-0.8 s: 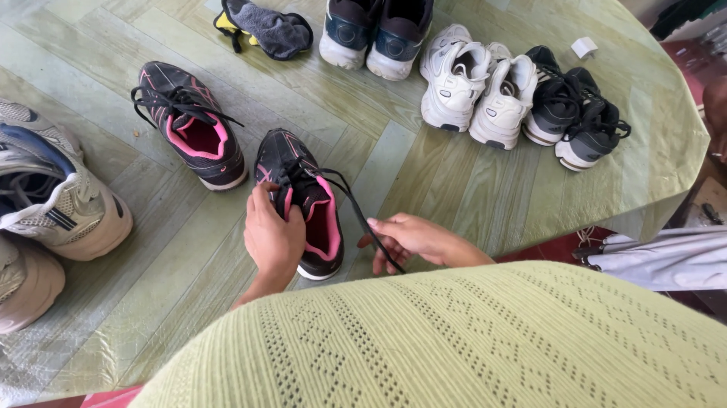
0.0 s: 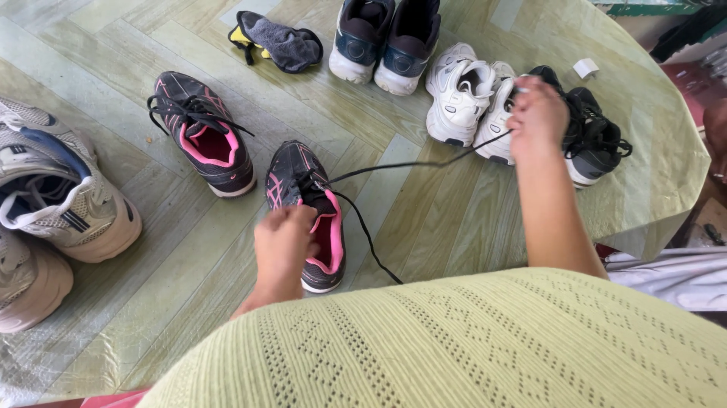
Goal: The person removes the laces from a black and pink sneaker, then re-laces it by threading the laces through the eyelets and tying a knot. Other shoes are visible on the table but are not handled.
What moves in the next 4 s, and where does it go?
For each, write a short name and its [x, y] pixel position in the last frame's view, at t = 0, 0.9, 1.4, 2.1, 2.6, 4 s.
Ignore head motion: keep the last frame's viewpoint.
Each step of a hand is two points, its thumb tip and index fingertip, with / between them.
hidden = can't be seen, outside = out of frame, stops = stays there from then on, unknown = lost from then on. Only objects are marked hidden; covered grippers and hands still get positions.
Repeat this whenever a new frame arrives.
black and pink sneaker: [307, 211] [314, 181] [326, 178] [333, 186] [337, 189] [333, 213]
black shoelace: [381, 168] [346, 179] [341, 171] [346, 172] [341, 181] [350, 185]
left hand: [315, 219]/[312, 220] [324, 187]/[325, 183] [334, 188]/[337, 183] [332, 184]/[340, 187] [338, 191]/[346, 191] [330, 177]/[334, 178]
right hand: [534, 83]/[522, 86] [345, 166]/[345, 164] [347, 171]/[348, 173] [345, 171]/[346, 170] [340, 177]/[345, 173] [355, 183]/[355, 177]

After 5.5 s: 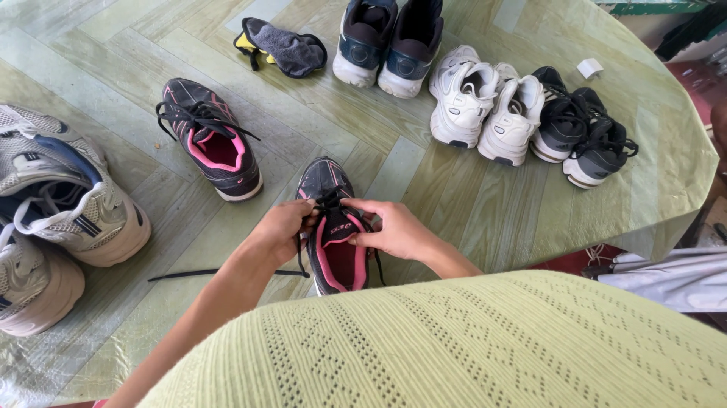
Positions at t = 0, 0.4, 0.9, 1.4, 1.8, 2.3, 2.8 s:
black and pink sneaker: [333, 224] [328, 221] [328, 219] [349, 216] [349, 221] [355, 219] [354, 213]
black shoelace: [328, 204] [328, 196] [328, 193] [316, 180] [341, 149] [366, 169] [358, 190]
left hand: [316, 197]/[322, 208] [320, 207]/[311, 208] [314, 207]/[311, 207] [224, 176]/[219, 174] [326, 163]/[317, 150] [355, 197]/[346, 156] [344, 209]/[335, 204]
right hand: [350, 243]/[343, 200] [357, 220]/[337, 195] [341, 189]/[339, 194] [373, 187]/[374, 183] [341, 151]/[332, 155] [365, 171]/[369, 180] [363, 171]/[344, 168]

